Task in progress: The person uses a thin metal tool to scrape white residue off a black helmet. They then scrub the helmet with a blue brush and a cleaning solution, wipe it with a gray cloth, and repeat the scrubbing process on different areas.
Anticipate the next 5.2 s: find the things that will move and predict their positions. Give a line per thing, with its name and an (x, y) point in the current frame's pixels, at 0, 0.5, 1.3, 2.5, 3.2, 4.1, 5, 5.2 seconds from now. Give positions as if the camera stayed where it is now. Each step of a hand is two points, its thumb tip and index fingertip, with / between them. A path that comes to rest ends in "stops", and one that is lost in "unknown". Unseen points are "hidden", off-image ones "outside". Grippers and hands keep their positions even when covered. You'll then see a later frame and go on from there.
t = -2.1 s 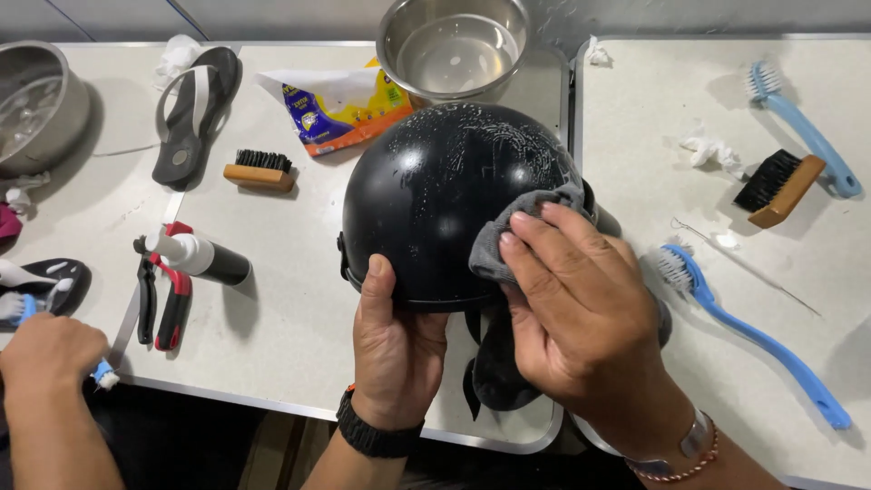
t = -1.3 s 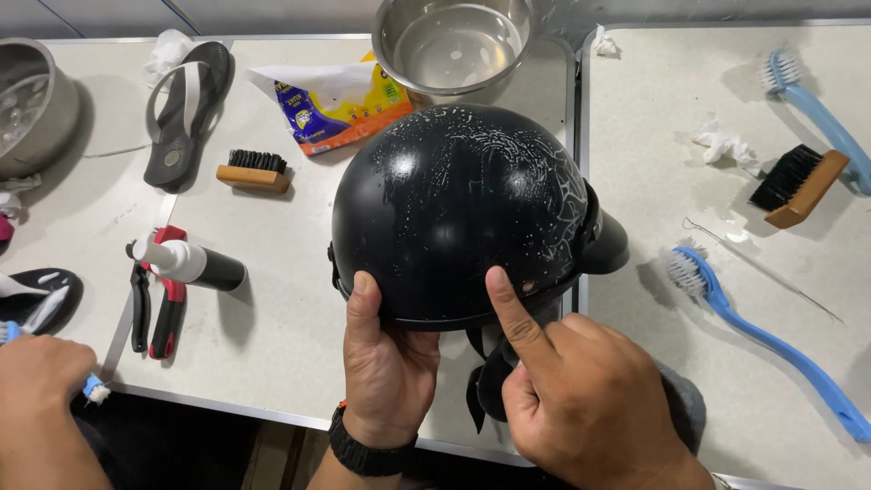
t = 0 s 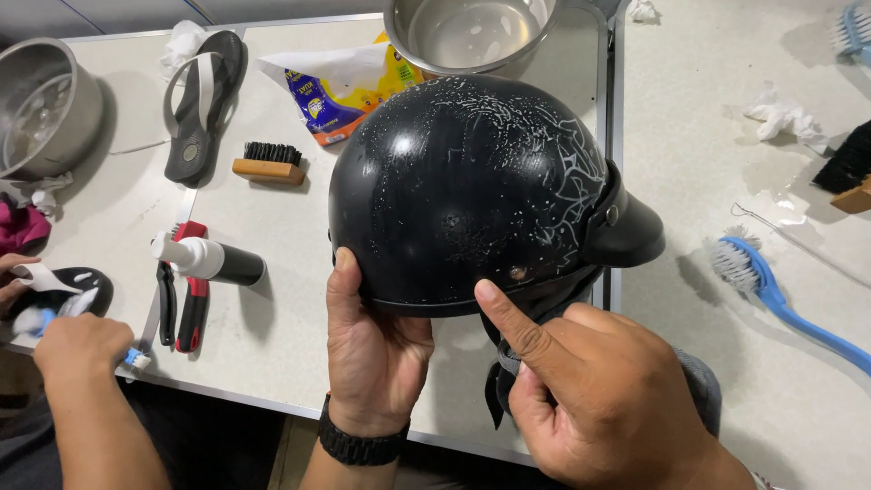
black helmet: (476, 195) (475, 195) (470, 212) (479, 256) (474, 254) (464, 258) (457, 251) (446, 259)
gray cloth: (697, 388) (684, 386) (535, 403) (734, 367) (551, 314) (567, 333) (488, 336) (519, 361)
left hand: (342, 257)/(374, 219) (335, 257)/(368, 221) (330, 269)/(368, 229) (370, 318)/(410, 263) (363, 317)/(399, 260) (368, 317)/(419, 260) (378, 313)/(418, 260) (380, 313)/(417, 260)
right hand: (543, 354)/(489, 286) (527, 361)/(477, 289) (515, 390)/(480, 318) outside (529, 348)/(532, 325) (507, 172)/(504, 148) (469, 265)/(451, 250) (428, 179)/(417, 173)

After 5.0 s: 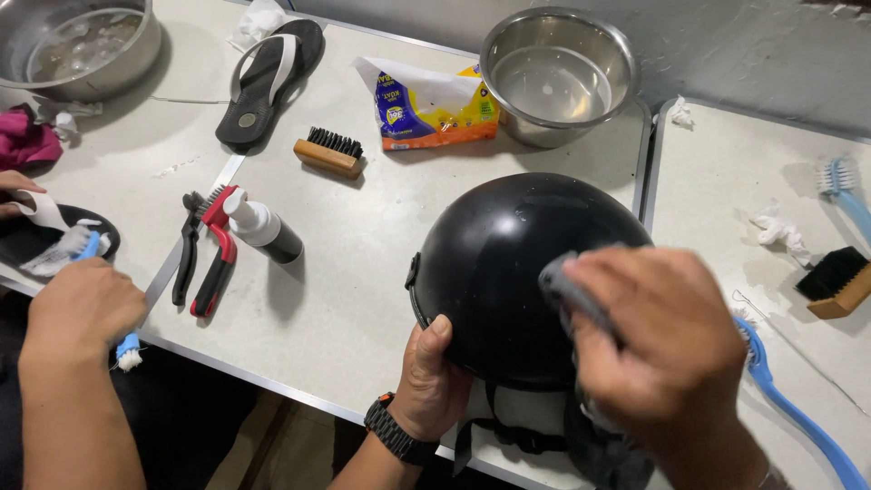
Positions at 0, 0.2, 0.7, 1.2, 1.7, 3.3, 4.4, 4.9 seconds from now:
black helmet: (524, 276) (511, 281) (537, 271) (520, 278) (532, 274) (584, 268) (581, 279) (581, 279)
gray cloth: (585, 354) (603, 382) (593, 379) (613, 356) (640, 390) (591, 393) (609, 406) (609, 406)
black foam bottle with white pump: hidden hidden hidden hidden hidden outside hidden (714, 381)
left hand: (445, 317)/(476, 277) (445, 318)/(474, 277) (412, 299)/(472, 282) (411, 299)/(461, 269) (413, 298)/(466, 277) (533, 347)/(533, 296) (473, 467)/(478, 459) (96, 296)/(99, 304)
right hand: (573, 289)/(567, 272) (550, 208)/(538, 201) (456, 386)/(452, 354) (600, 260)/(606, 243) (569, 428)/(544, 392) (618, 403)/(605, 352) unknown

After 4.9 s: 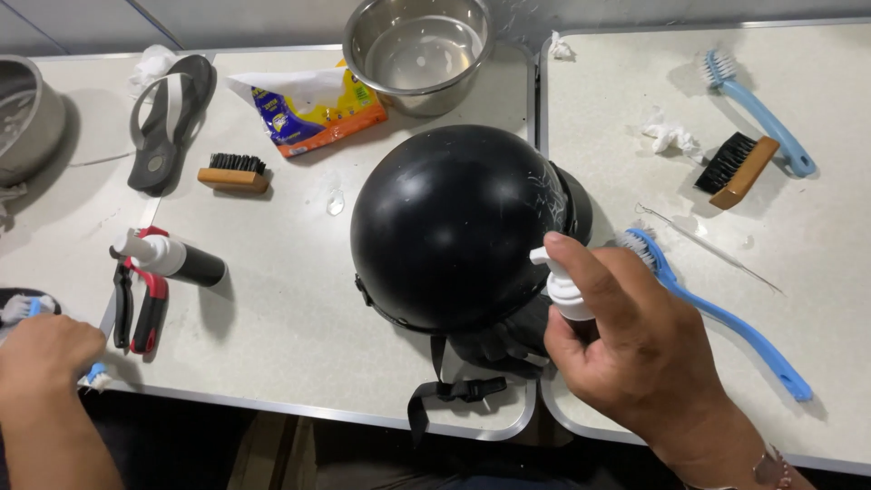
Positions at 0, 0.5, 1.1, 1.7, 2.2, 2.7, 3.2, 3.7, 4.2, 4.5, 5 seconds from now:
black helmet: (463, 227) (463, 227) (463, 227) (463, 227) (469, 235) (465, 243) stops
black foam bottle with white pump: (572, 293) (544, 276) (552, 244) (865, 277) (842, 296) stops
long bright blue brush with white bristles: (721, 316) (721, 316) (721, 316) (721, 316) (721, 316) (686, 305) (597, 301) (564, 307) (591, 302) (585, 289) (578, 301)
left hand: (63, 359)/(72, 367) (70, 355)/(83, 370) (80, 347)/(68, 353) (330, 316)/(343, 281) (459, 124)/(485, 124) (465, 150)/(490, 134) (463, 153)/(482, 144) (460, 161)/(481, 145) stops
right hand: (565, 310)/(555, 243) (556, 289)/(523, 231) (572, 262)/(538, 196) (810, 278)/outside (719, 334)/(742, 309) (657, 304)/(684, 264) (583, 301)/(598, 260) (553, 291)/(555, 299) (576, 300)/(571, 311) (557, 289)/(565, 287) (561, 287)/(578, 258)

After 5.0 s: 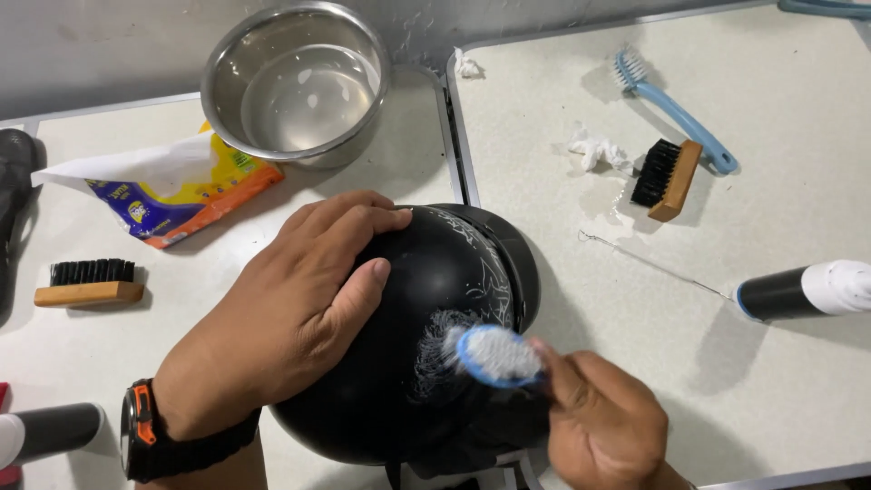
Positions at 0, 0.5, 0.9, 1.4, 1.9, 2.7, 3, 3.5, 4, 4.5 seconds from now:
long bright blue brush with white bristles: (551, 381) (555, 341) (565, 324) (557, 331) (517, 350) (538, 411) (573, 415) (578, 376) (518, 445) (497, 465)
right hand: (528, 365)/(541, 333) (538, 341)/(548, 298) (549, 321)/(554, 283) (543, 326)/(549, 285) (521, 340)/(519, 302) (538, 407)/(513, 382) (560, 417)/(559, 380) (578, 387)/(542, 376) (512, 432)/(478, 392) (495, 444)/(475, 389)

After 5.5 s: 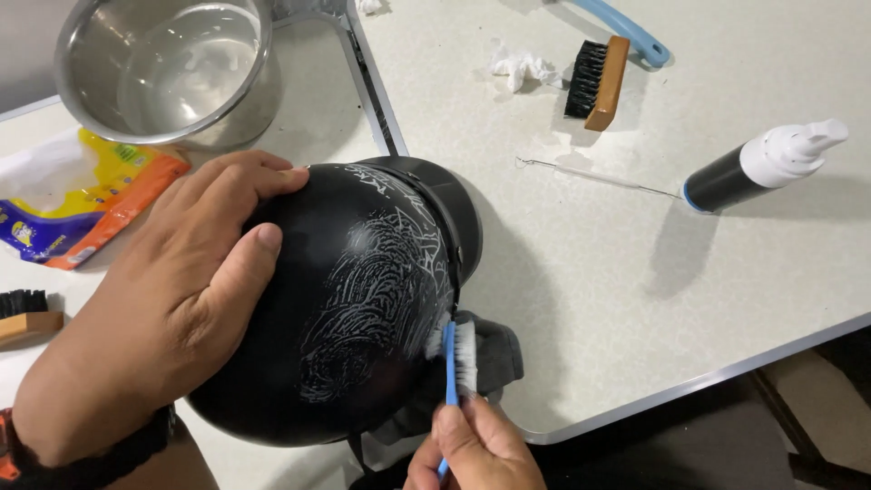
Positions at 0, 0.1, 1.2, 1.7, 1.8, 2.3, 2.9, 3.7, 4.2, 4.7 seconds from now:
long bright blue brush with white bristles: (452, 402) (460, 378) (469, 367) (457, 389) (462, 376) (468, 366) (453, 390) (467, 371) (474, 363) (465, 379)
right hand: (447, 392)/(429, 422) (450, 382)/(429, 414) (453, 379)/(444, 404) (446, 389)/(423, 386) (453, 372)/(440, 383) (453, 371)/(444, 390) (442, 380)/(420, 378) (456, 364)/(433, 353) (460, 367)/(450, 384) (454, 370)/(453, 403)

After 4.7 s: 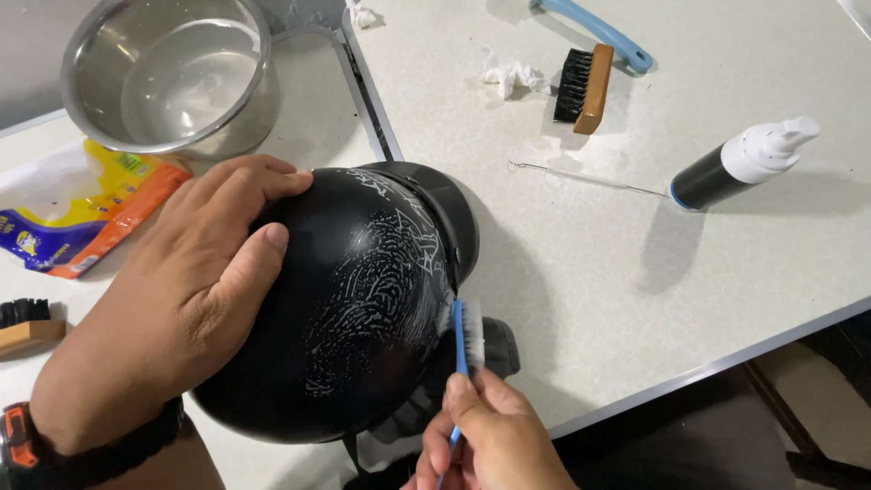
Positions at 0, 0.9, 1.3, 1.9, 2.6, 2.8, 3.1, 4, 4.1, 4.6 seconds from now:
black helmet: (328, 304) (329, 303) (327, 299) (329, 304) (329, 297) (331, 298) (334, 291) (346, 288) (347, 285) (350, 276)
long bright blue brush with white bristles: (461, 376) (464, 359) (463, 350) (455, 373) (479, 310) (482, 311) (481, 298) (484, 322) (486, 343) (486, 323)
right hand: (451, 367)/(451, 400) (449, 362)/(448, 385) (447, 356)/(442, 384) (437, 383)/(430, 398) (464, 321)/(469, 354) (468, 314)/(479, 349) (465, 315)/(473, 345) (468, 333)/(470, 360) (473, 352)/(459, 360) (471, 339)/(451, 335)

